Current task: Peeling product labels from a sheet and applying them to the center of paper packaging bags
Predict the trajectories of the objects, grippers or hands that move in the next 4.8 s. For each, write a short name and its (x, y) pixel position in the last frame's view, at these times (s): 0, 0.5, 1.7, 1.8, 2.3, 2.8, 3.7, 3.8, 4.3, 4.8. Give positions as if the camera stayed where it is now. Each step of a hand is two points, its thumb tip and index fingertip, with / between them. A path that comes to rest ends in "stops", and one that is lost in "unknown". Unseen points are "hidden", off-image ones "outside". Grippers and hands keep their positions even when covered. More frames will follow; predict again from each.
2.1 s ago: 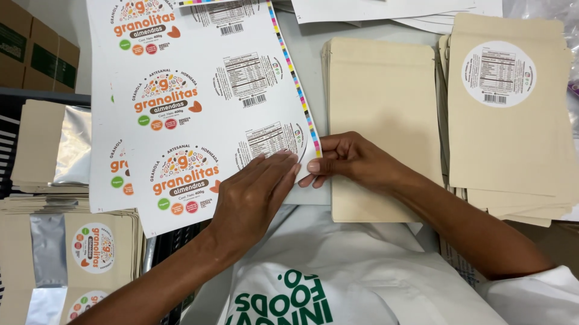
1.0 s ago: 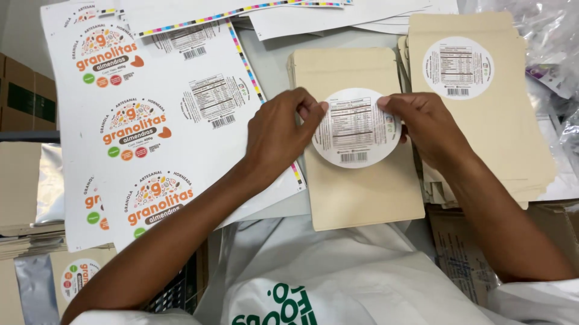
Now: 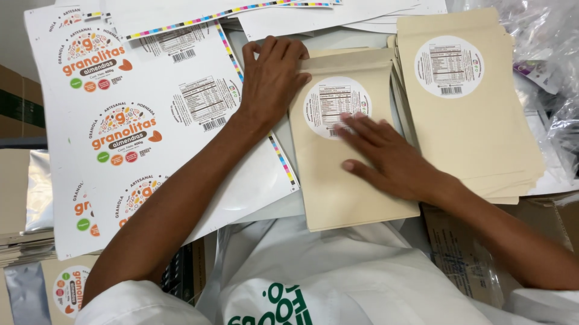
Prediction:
granolitas label sheet: (174, 130) (174, 130) (204, 162) (198, 152) (186, 162) (186, 162) (186, 162) (186, 162) (188, 162) (199, 165)
round nutrition label: (337, 108) (419, 69) (448, 66) (448, 66) (448, 66) (448, 66) (448, 66) (448, 66) hidden hidden
round nutrition label: (205, 103) (205, 103) (201, 118) (153, 106) (323, 131) (338, 107) (347, 89) (381, 79) (452, 76) (452, 76)
kraft paper bag: (353, 137) (432, 101) (463, 96) (463, 96) (463, 96) (463, 96) (463, 96) (463, 96) hidden hidden
kraft paper bag: hidden (346, 134) (346, 134) (346, 134) (346, 134) (346, 134) (357, 117) (390, 111) (465, 105) (465, 105)
left hand: (306, 74)/(302, 57) (303, 172)/(277, 100) (164, 109)/(171, 117) (121, 97)/(128, 112) (321, 140)/(291, 90) (311, 87)/(304, 91) (302, 53)/(287, 34) (298, 68)/(285, 54) (322, 142)/(287, 145) (241, 61)/(221, 36)
right hand: (346, 164)/(337, 123) (486, 87)/(493, 81) (283, 148)/(283, 152) (282, 150)/(281, 152) (349, 106)/(347, 126) (359, 83)/(368, 95) (411, 105)/(421, 105) (446, 89)/(461, 83) (367, 65)/(367, 61) (280, 74)/(279, 72)

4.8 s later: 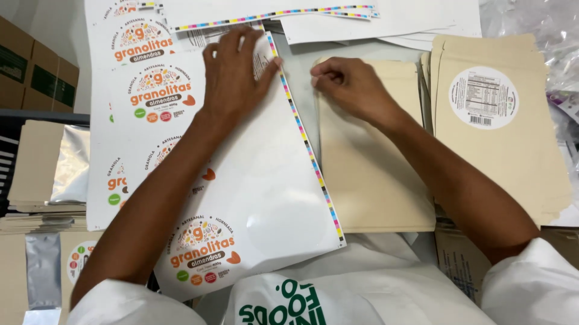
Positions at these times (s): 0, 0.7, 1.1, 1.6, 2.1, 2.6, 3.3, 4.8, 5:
granolitas label sheet: (226, 158) (230, 153) (239, 148) (275, 11) (256, 2) (256, 2) (256, 2) hidden hidden
granolitas label sheet: (109, 172) (109, 172) (109, 172) (109, 172) (109, 172) (109, 172) (109, 172) (216, 115) (214, 112)
round nutrition label: (249, 61) (234, 54) (241, 51) (45, 2) (328, 85) (381, 119) (370, 112) (484, 86) (484, 86)
round nutrition label: hidden hidden hidden (267, 170) (267, 170) (267, 170) (267, 170) (279, 161) (279, 158)
kraft paper bag: (375, 144) (375, 144) (375, 144) (375, 144) (375, 144) (375, 144) (378, 148) (496, 114) (496, 114)
left hand: (280, 63)/(263, 37) (265, 47)/(256, 31) (261, 73)/(263, 65) outside (338, 125)/(344, 93) (343, 103)/(331, 116) (332, 82)/(326, 60) (310, 191)/(302, 164) (295, 184)/(297, 172)
right hand: (315, 79)/(313, 76) (271, 84)/(268, 80) (283, 84)/(273, 80) (360, 6)/(364, 8) (359, 63)/(345, 90) (404, 96)/(399, 112) (364, 116)/(370, 88) (314, 174)/(306, 183) (310, 174)/(300, 180)

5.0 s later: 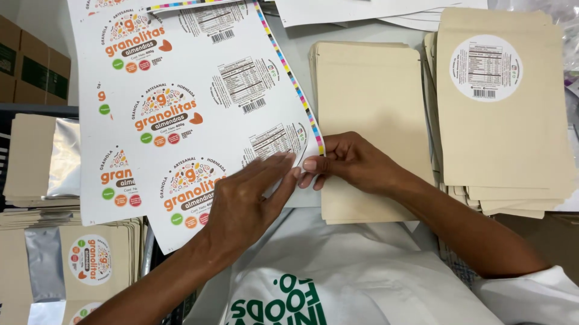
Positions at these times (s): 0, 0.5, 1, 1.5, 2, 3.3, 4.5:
granolitas label sheet: (206, 101) (204, 101) (214, 109) (206, 103) (206, 103) (200, 103) (218, 127)
round nutrition label: (274, 148) (274, 157) (196, 109) (367, 129) (364, 105) (493, 69) (493, 69)
round nutrition label: (245, 84) (245, 84) (245, 84) (245, 84) (245, 84) (245, 84) (171, 75)
kraft paper bag: (375, 132) (375, 132) (375, 132) (375, 132) (375, 132) (502, 102) (506, 99)
left hand: (291, 175)/(293, 162) (278, 167)/(274, 146) (155, 97)/(155, 105) (360, 133)/(335, 90) (343, 78)/(337, 79) (336, 141)/(313, 141) (127, 59)/(133, 82)
right hand: (306, 164)/(297, 171) (311, 175)/(306, 180) (316, 175)/(310, 157) (399, 109)/(394, 131) (394, 85)/(398, 97) (543, 76)/(574, 54) (301, 122)/(305, 132)

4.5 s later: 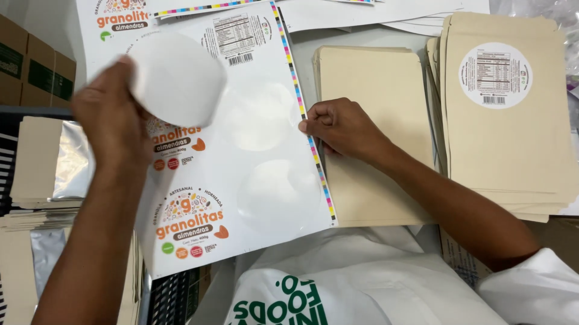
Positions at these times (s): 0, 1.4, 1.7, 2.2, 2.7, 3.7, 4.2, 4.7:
granolitas label sheet: (222, 131) (213, 136) (213, 136) (213, 136) (207, 139) (256, 134) (263, 126) (257, 80)
round nutrition label: (176, 79) (371, 105) (371, 104) (387, 79) (506, 74) stops
round nutrition label: (237, 36) (237, 36) (237, 36) (237, 36) (237, 36) (286, 27) (213, 10) (122, 21)
kraft paper bag: (377, 135) (377, 135) (383, 137) (400, 105) (520, 102) stops
left hand: (133, 64)/(139, 86) (342, 87)/(337, 90) (339, 75)/(327, 54) (331, 15)/(322, 10) (334, 126)/(304, 131) (312, 73)/(306, 46) outside/(159, 2) outside/(68, 39)
right hand: (305, 126)/(309, 136) (394, 86)/(402, 94) (366, 107)/(372, 82) (432, 120)/(451, 104) (481, 75)/(490, 63) (320, 75)/(309, 61) (341, 61)/(340, 64) unknown

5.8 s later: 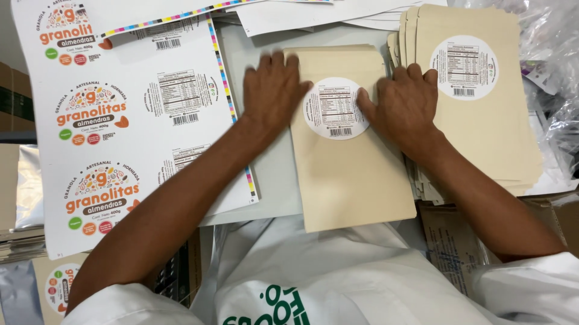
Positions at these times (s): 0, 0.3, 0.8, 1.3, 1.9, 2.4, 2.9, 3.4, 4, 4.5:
granolitas label sheet: (140, 110) (140, 110) (140, 110) (141, 105) (155, 120) (155, 119) (154, 121) (168, 128) (162, 123) (162, 123)
round nutrition label: (337, 108) (337, 109) (397, 75) (451, 76) (447, 80) stops
round nutrition label: (188, 166) (188, 166) (188, 166) (188, 166) (219, 172) (219, 173) (218, 171) (121, 104) (339, 113) (335, 105)
kraft paper bag: (351, 138) (351, 138) (402, 109) (461, 104) stops
left hand: (310, 84)/(293, 70) (303, 82)/(293, 63) (275, 190)/(263, 83) (246, 197)/(241, 172) (276, 200)/(267, 182) (253, 195)/(250, 182) (235, 181)/(240, 179) (71, 123)/(81, 123) (308, 82)/(294, 103) (310, 76)/(301, 56)
right hand: (361, 93)/(383, 96) (320, 162)/(307, 125) (457, 100)/(474, 91) (505, 74)/(494, 92) (270, 176)/(262, 186) (261, 189)/(249, 185) (267, 170)/(275, 152) (274, 173)/(293, 174) (361, 85)/(362, 99) (348, 90)/(363, 78)

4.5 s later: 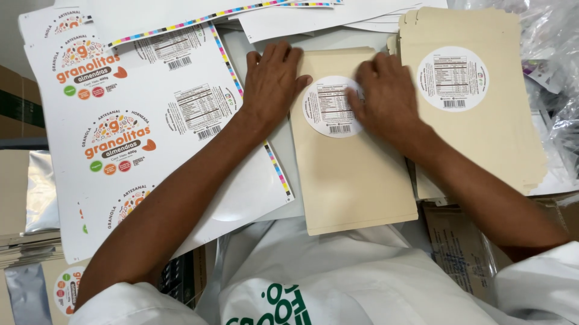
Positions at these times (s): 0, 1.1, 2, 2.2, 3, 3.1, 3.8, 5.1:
granolitas label sheet: (163, 129) (165, 132) (182, 158) (190, 151) (179, 171) (179, 171) (179, 171) (200, 156)
round nutrition label: (335, 107) (445, 54) (445, 54) (445, 54) (445, 54) (445, 54) (445, 54) hidden
round nutrition label: (201, 110) (201, 110) (216, 139) (173, 110) (336, 121) (339, 114) (335, 112) (454, 63)
kraft paper bag: (351, 140) (453, 86) (455, 84) (455, 84) (455, 84) (455, 84) (455, 84) hidden
kraft paper bag: hidden (346, 137) (346, 137) (346, 137) (346, 137) (346, 137) (353, 139) (464, 95)
left hand: (308, 79)/(299, 59) (279, 214)/(272, 162) (244, 147)/(247, 145) (130, 103)/(137, 112) (306, 97)/(294, 113) (305, 87)/(295, 104) (303, 85)/(296, 74) (320, 141)/(295, 137)
right hand: (347, 91)/(361, 79) (495, 71)/(534, 36) (260, 145)/(261, 149) (276, 140)/(280, 146) (360, 93)/(368, 111) (359, 87)/(373, 103) (320, 170)/(304, 132) (295, 74)/(296, 83)

